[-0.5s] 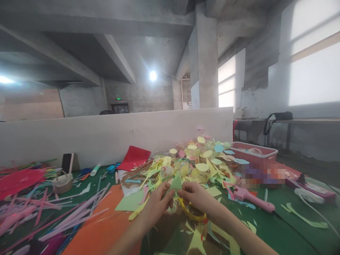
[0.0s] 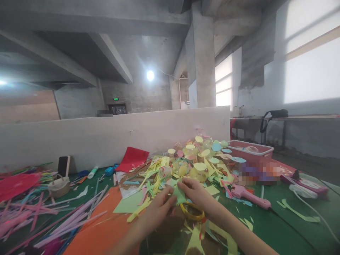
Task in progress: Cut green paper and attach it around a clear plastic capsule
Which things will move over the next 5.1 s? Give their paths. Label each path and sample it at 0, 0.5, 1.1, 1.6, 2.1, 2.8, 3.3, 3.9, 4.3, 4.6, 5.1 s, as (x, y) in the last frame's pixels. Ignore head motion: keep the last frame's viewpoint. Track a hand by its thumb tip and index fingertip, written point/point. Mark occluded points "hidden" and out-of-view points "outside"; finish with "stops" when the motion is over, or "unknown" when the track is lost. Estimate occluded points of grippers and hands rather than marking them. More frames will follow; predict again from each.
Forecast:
small folded green paper: (179, 193) (179, 194) (175, 187) (170, 194) (168, 207) (173, 184) (175, 182) (174, 181) (160, 174) (155, 173) (151, 170)
yellow-handled scissors: (191, 210) (191, 210) (191, 210) (191, 210) (191, 210) (191, 210) (191, 210) (191, 210) (187, 203) (185, 201) (178, 193)
left hand: (178, 194)/(176, 201) (180, 198)/(177, 202) (177, 191)/(175, 196) (180, 198)/(177, 195) (175, 191)/(174, 200) (175, 190)/(173, 197) (176, 194)/(175, 196) (174, 191)/(173, 197) (162, 183)/(161, 188) (160, 181)/(156, 184) (156, 178)/(153, 180)
right hand: (176, 183)/(184, 192) (176, 183)/(185, 191) (174, 191)/(178, 206) (177, 200)/(180, 213) (175, 205)/(181, 221) (177, 188)/(182, 205) (179, 183)/(186, 201) (184, 178)/(185, 192) (187, 203)/(193, 196) (190, 201)/(193, 197) (182, 195)/(185, 191)

